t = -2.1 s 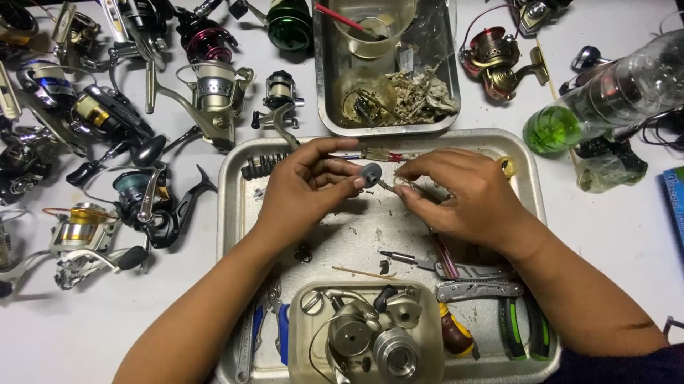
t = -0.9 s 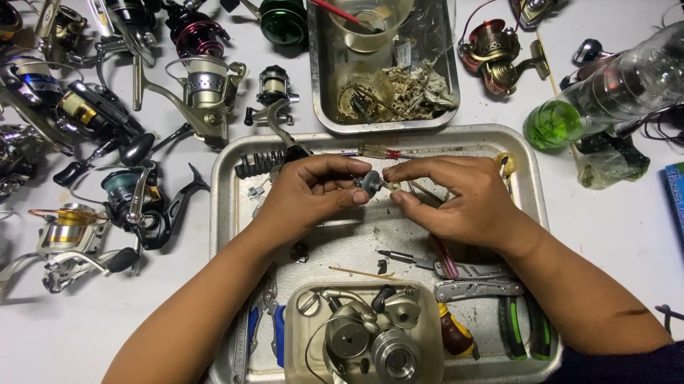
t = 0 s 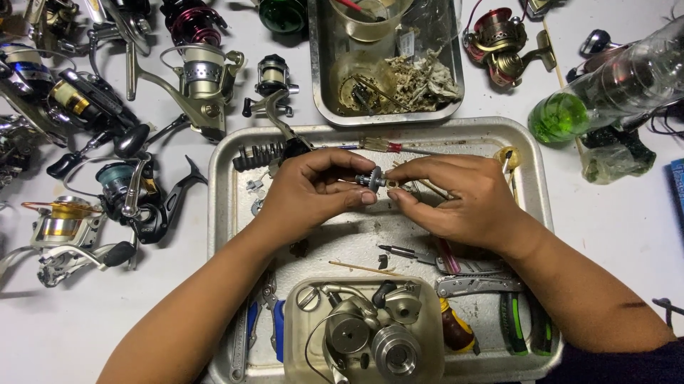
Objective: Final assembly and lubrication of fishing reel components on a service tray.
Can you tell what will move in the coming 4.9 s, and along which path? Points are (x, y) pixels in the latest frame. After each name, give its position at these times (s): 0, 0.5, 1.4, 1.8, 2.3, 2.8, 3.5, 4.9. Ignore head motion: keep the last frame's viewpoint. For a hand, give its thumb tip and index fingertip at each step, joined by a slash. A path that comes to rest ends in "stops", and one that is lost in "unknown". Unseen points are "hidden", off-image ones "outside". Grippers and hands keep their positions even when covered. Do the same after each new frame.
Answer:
grey drive gear with shaft: (374, 179) (367, 168) (343, 142) (346, 145) (349, 148) (372, 178) (377, 182) (371, 173)
small ring bushing: (390, 185) (417, 151) (378, 205) (385, 212) stops
pink-handled brush: (506, 167) (506, 167) (506, 167) (506, 167) (506, 167) (506, 167) (506, 167) (500, 211)
left hand: (368, 200)/(367, 165) (360, 178)/(359, 150) (326, 143)/(325, 115) (331, 147)/(328, 116) (336, 150)/(331, 119) (368, 194)/(362, 153) (376, 202)/(367, 162) (363, 188)/(356, 155)
right hand: (395, 190)/(390, 179) (420, 162)/(420, 147) (383, 212)/(384, 201) (390, 218)/(388, 199) (395, 226)/(395, 190) (378, 196)/(384, 180) (382, 188)/(391, 178) (504, 204)/(508, 187)

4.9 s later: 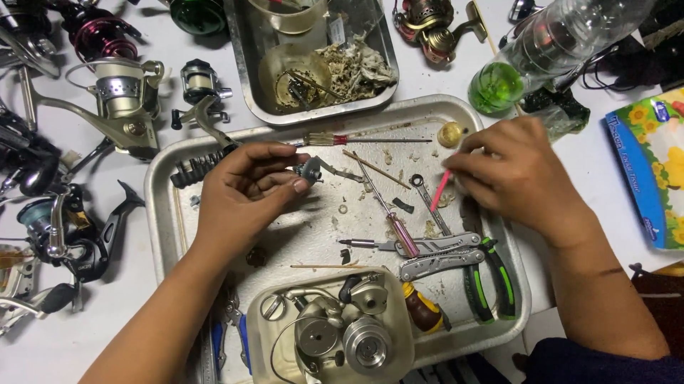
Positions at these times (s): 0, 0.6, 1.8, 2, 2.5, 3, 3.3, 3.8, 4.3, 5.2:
grey drive gear with shaft: (310, 170) (311, 170) (323, 179) (327, 183) (326, 186) (322, 183) (314, 173) stops
pink-handled brush: (440, 189) (493, 120) (467, 131) (422, 158) (408, 165) (407, 161) (404, 171) (393, 197) (392, 203) (407, 192)
left hand: (304, 186)/(292, 154) (305, 187)/(293, 153) (314, 194)/(308, 154) (316, 199)/(312, 157) (317, 203)/(314, 159) (312, 202)/(307, 151) (303, 193)/(297, 145) (309, 195)/(290, 147) (311, 198)/(294, 150) (311, 197)/(296, 149)
right hand: (451, 180)/(452, 163) (471, 122)/(481, 122) (434, 147)/(442, 138) (386, 176)/(395, 159) (376, 176)/(379, 165) (379, 173)/(385, 161) (376, 178)/(388, 167) (359, 194)/(375, 192) (358, 196)/(372, 196) (379, 177)/(390, 181)

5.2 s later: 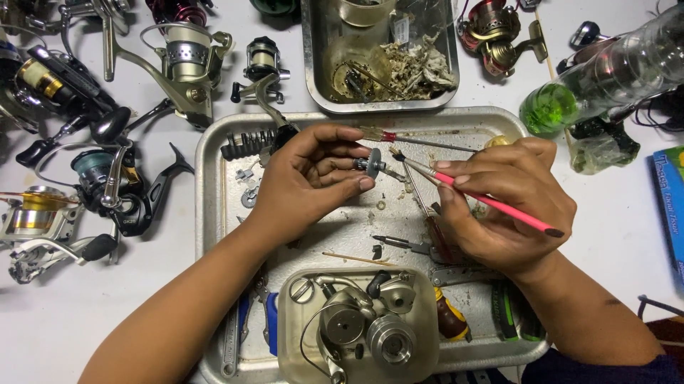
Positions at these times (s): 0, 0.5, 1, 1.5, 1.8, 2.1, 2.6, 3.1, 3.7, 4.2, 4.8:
pink-handled brush: (476, 195) (482, 187) (471, 189) (482, 185) (468, 197) (452, 217) (457, 212) (466, 202) (461, 206) (467, 196) (457, 205)
right hand: (446, 177)/(459, 182) (444, 175)/(459, 174) (437, 181)/(446, 177) (444, 175)/(456, 175) (432, 187)/(441, 185) (419, 199)/(421, 201) (429, 193)/(430, 195) (434, 191)/(438, 190) (424, 194)/(432, 192) (432, 184)/(443, 184) (425, 196)/(434, 193)

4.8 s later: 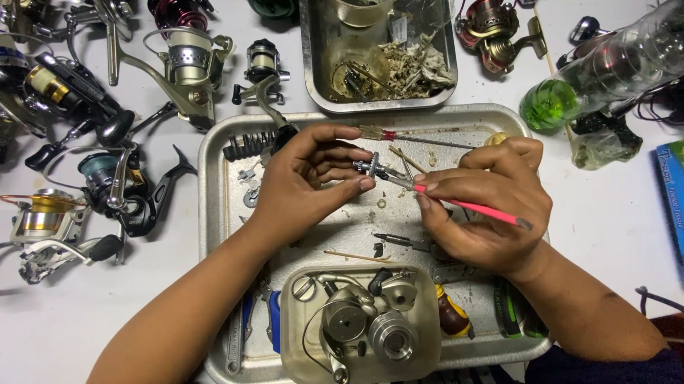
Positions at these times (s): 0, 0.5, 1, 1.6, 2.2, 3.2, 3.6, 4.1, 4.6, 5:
grey drive gear with shaft: (373, 167) (373, 166) (374, 166) (373, 166) (369, 162) (344, 137) (343, 140) (345, 141) (375, 173) (377, 174)
small ring bushing: (382, 203) (382, 203) (382, 203) (382, 203) (382, 203) (382, 203) (379, 205) (378, 203) (386, 179) (388, 177)
pink-handled brush: (454, 201) (460, 192) (467, 186) (460, 184) (581, 139) (500, 172) stops
left hand: (369, 188)/(357, 136) (367, 185)/(354, 134) (368, 188)/(355, 136) (369, 188)/(356, 136) (366, 181)/(353, 137) (343, 153)/(332, 129) (341, 157)/(332, 132) (344, 157)/(335, 132) (373, 191)/(370, 164) (377, 194)/(371, 167)
right hand: (423, 192)/(431, 189) (428, 184)/(439, 181) (431, 173)/(444, 174) (430, 172)/(438, 174) (539, 128)/(549, 125) (490, 192)/(489, 178) (386, 216)/(382, 198) (380, 213)/(380, 199) (392, 184)/(385, 173) (390, 183)/(384, 170)

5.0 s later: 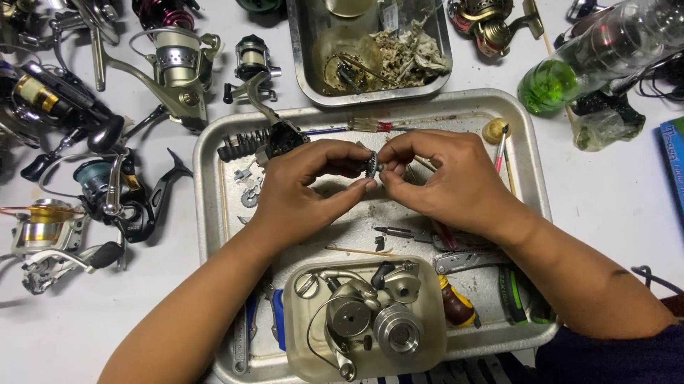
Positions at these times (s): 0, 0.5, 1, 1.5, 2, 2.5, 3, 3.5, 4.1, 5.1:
left hand: (373, 186)/(365, 158) (367, 183)/(359, 150) (369, 183)/(358, 148) (369, 186)/(355, 147) (370, 188)/(362, 137) (373, 190)/(362, 148) (374, 192)/(367, 152) (373, 191)/(366, 151) (374, 194)/(366, 153) (375, 197)/(371, 154)

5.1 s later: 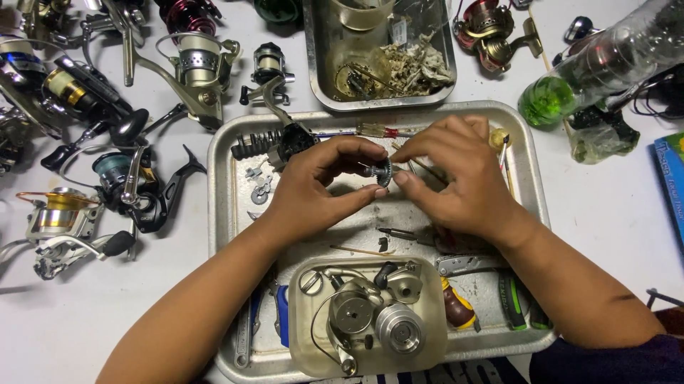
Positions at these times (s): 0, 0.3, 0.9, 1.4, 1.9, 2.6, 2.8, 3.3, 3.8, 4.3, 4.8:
grey drive gear with shaft: (384, 172) (382, 168) (382, 177) (380, 187) (380, 199) stops
open reel body with silver foot: (294, 139) (294, 139) (294, 139) (294, 139) (294, 139) (290, 150) (288, 150) (329, 140) (379, 159) (335, 125) (303, 109)
left hand: (382, 194)/(380, 153) (380, 190)/(378, 142) (379, 193)/(356, 132) (355, 179)/(359, 119) (254, 179)/(247, 146) (225, 175)/(220, 145) (215, 172)/(206, 145) (267, 176)/(248, 116) (367, 171)/(378, 151) (321, 134)/(328, 109) (289, 117)/(288, 91)
right hand: (399, 178)/(397, 167) (386, 187)/(384, 149) (386, 193)/(393, 160) (383, 202)/(390, 173) (389, 216)/(387, 181) (318, 176)/(273, 127) (316, 171)/(291, 140) (341, 170)/(314, 119) (382, 191)/(365, 141) (380, 151)/(396, 146) (379, 164)/(403, 167)

